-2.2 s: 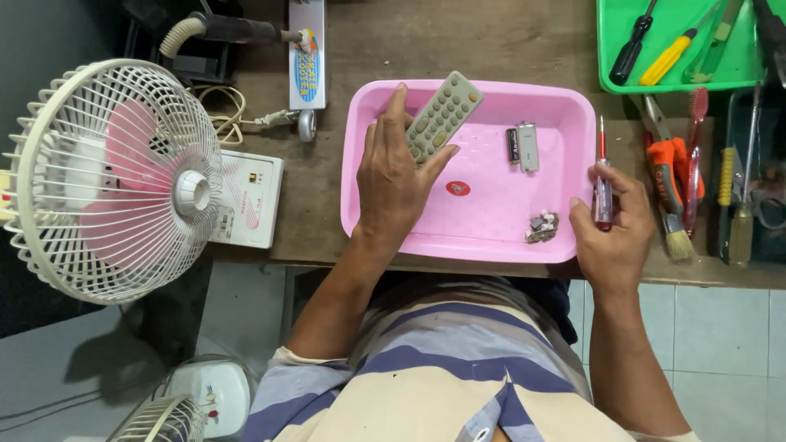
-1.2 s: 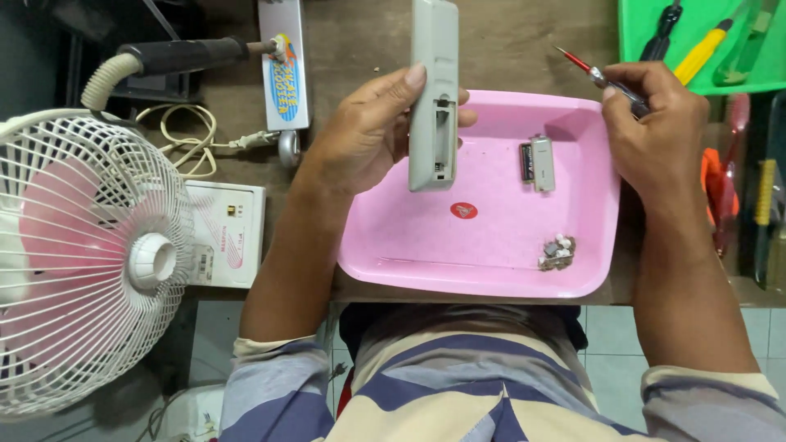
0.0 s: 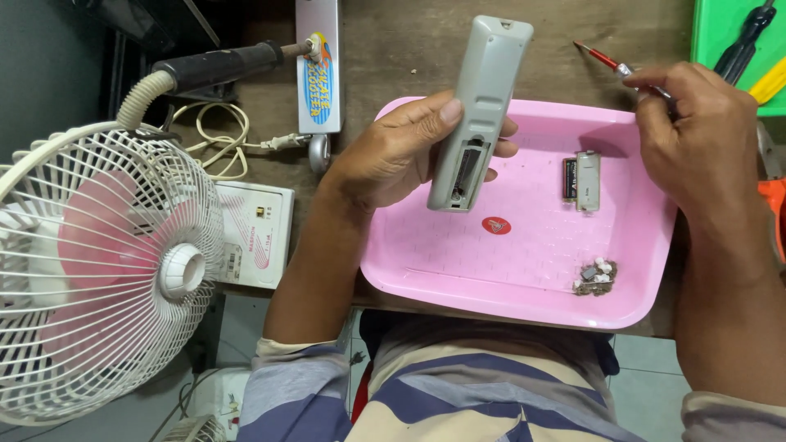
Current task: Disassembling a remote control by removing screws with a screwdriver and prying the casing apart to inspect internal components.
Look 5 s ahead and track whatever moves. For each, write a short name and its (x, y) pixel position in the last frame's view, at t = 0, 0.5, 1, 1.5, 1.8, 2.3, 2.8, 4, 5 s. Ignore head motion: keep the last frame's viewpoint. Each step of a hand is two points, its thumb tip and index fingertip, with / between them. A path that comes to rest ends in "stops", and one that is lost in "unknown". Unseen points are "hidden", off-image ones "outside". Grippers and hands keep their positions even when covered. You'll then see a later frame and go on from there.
grey remote control: (480, 114) (489, 137) (498, 134) (493, 139) (487, 131) (488, 133) (521, 150) (614, 161) (607, 150)
small red tester screwdriver: (624, 72) (620, 69) (608, 72) (588, 84) stops
left hand: (458, 108)/(507, 122) (495, 160)/(499, 101) (511, 177)/(505, 103) (484, 138)/(514, 123) (468, 113)/(510, 104) (468, 114)/(513, 105) (523, 159)/(542, 98) (543, 188)/(572, 149) (541, 252)/(524, 172)
right hand: (654, 94)/(631, 85) (650, 100)/(622, 79) (591, 112)/(611, 83) (628, 93)/(634, 81) (639, 95)/(643, 84) (639, 93)/(641, 87) (585, 135)/(596, 90) (696, 129)/(658, 74) (695, 101)/(670, 53)

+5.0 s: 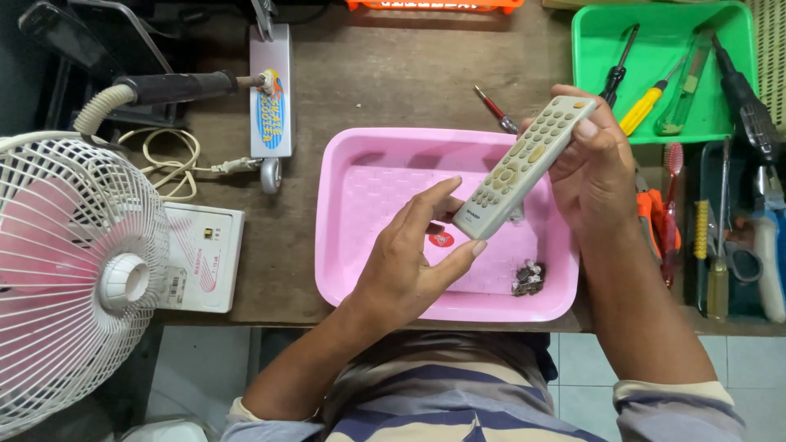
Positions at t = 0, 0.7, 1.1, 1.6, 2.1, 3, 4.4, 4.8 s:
grey remote control: (523, 167) (525, 181) (526, 201) (479, 202) (418, 170) (467, 167) (466, 218) (465, 213)
left hand: (477, 250)/(458, 182) (479, 266)/(487, 214) (512, 260)/(520, 227) (496, 221)/(457, 179) (390, 161)/(369, 134) (394, 187)/(357, 138) (485, 198)/(488, 156) (488, 200)/(490, 150)
right hand: (577, 126)/(559, 93) (566, 118)/(547, 115) (545, 129)/(523, 142) (526, 151)/(500, 148) (489, 235)/(472, 182) (546, 162)/(527, 139) (499, 186)/(495, 149) (499, 189)/(494, 154)

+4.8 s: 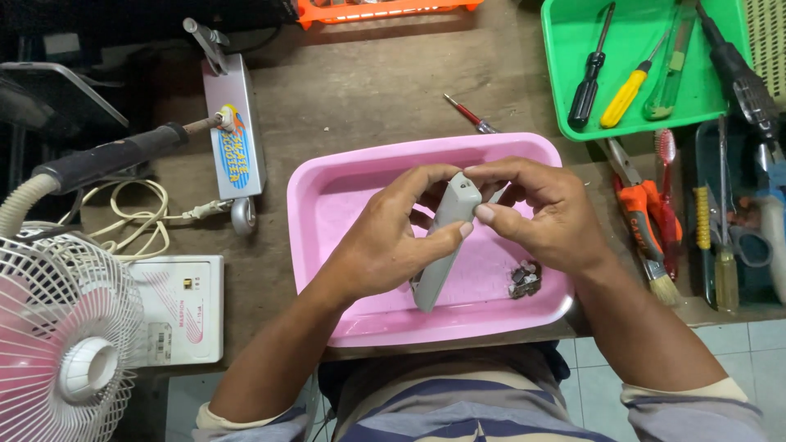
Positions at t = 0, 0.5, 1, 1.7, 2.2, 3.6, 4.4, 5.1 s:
grey remote control: (445, 241) (451, 232) (457, 222) (439, 223) (414, 207) (416, 197) (385, 186) (375, 187)
small red tester screwdriver: (479, 123) (479, 123) (479, 123) (479, 123) (479, 124) (517, 153) (508, 194) (472, 171)
left hand: (465, 229)/(463, 171) (481, 235)/(470, 180) (485, 235)/(473, 180) (470, 215)/(458, 163) (425, 181)/(420, 137) (438, 213)/(433, 144) (433, 184)/(396, 154) (428, 171)/(412, 144)
right hand: (478, 211)/(469, 173) (488, 215)/(474, 182) (490, 217)/(475, 185) (533, 159)/(529, 121) (492, 105)/(502, 115) (489, 162)/(480, 146) (482, 204)/(465, 185) (472, 180)/(469, 168)

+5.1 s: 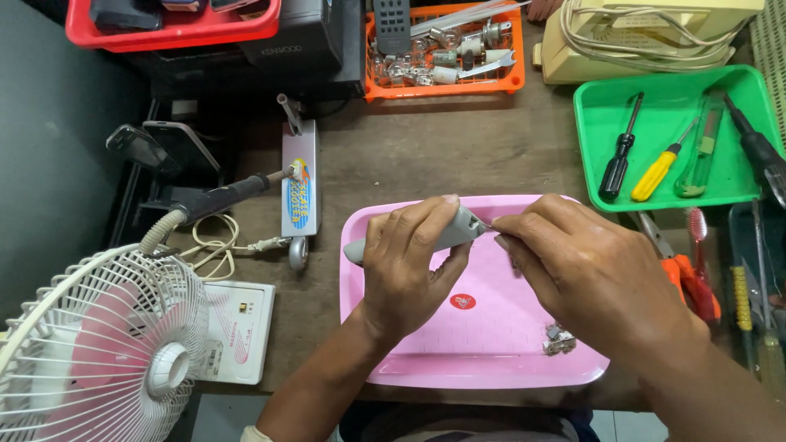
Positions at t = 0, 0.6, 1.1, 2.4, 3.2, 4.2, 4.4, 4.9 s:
grey remote control: (418, 238) (414, 244) (418, 243) (426, 225) (432, 225) (385, 205) (381, 209) (383, 212)
small red tester screwdriver: (504, 232) (490, 229) (494, 231) (512, 229) (495, 244) (474, 237) (466, 244) (459, 247)
left hand: (464, 228)/(453, 206) (461, 227)/(458, 208) (470, 227)/(460, 209) (452, 218)/(418, 171) (418, 194)/(401, 165) (407, 198)/(398, 192) (406, 200)/(405, 203) (411, 205)/(411, 205)
right hand: (503, 240)/(501, 229) (498, 240)/(495, 230) (508, 241)/(487, 222) (496, 229)/(489, 219) (449, 271)/(434, 253) (473, 242)/(461, 242) (465, 251)/(462, 245) (462, 259)/(473, 262)

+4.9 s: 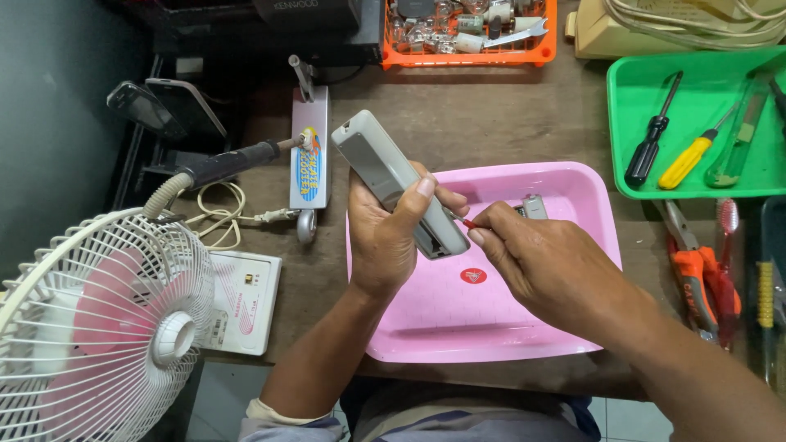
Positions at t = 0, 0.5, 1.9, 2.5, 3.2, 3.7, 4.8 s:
grey remote control: (399, 185) (397, 185) (402, 182) (404, 182) (405, 185) (401, 178) (430, 167)
small red tester screwdriver: (475, 227) (466, 224) (462, 224) (462, 223) (461, 227) (488, 234) (521, 191)
left hand: (430, 180)/(429, 180) (430, 181)/(416, 173) (441, 190)/(413, 164) (443, 190)/(417, 168) (447, 197)/(419, 167) (424, 184)/(437, 177) (437, 195)/(434, 140)
right hand: (478, 240)/(488, 244) (476, 241)/(478, 242) (478, 247)/(456, 214) (481, 246)/(480, 242) (469, 246)/(471, 245) (475, 243)/(480, 238) (483, 234)/(478, 174)

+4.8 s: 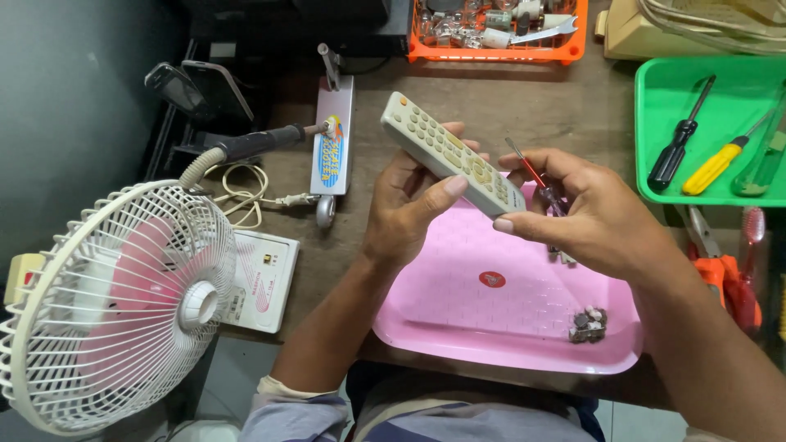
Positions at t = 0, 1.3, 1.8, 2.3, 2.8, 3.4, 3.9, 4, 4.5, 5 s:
grey remote control: (452, 157) (457, 153) (451, 153) (470, 174) (503, 205) (503, 207) (522, 223) (498, 251) (430, 258) (414, 260)
small red tester screwdriver: (542, 185) (565, 167) (566, 167) (591, 162) (576, 186) (586, 199) (639, 302) (611, 325) (535, 351) (499, 369)
left hand: (458, 184)/(458, 130) (424, 142)/(459, 140) (430, 146)/(448, 139) (494, 207)/(476, 152) (510, 237)/(504, 166) (522, 217)/(517, 179) (486, 284)/(497, 234) (444, 258)/(484, 209) (401, 237)/(447, 216) (394, 245)/(430, 220)
right hand: (500, 226)/(499, 167) (536, 176)/(525, 168) (540, 184)/(527, 161) (532, 200)/(545, 154) (532, 232)/(520, 168) (533, 240)/(539, 191) (571, 292)/(609, 272) (549, 317)/(582, 299) (533, 361)/(512, 317) (498, 386)/(491, 336)

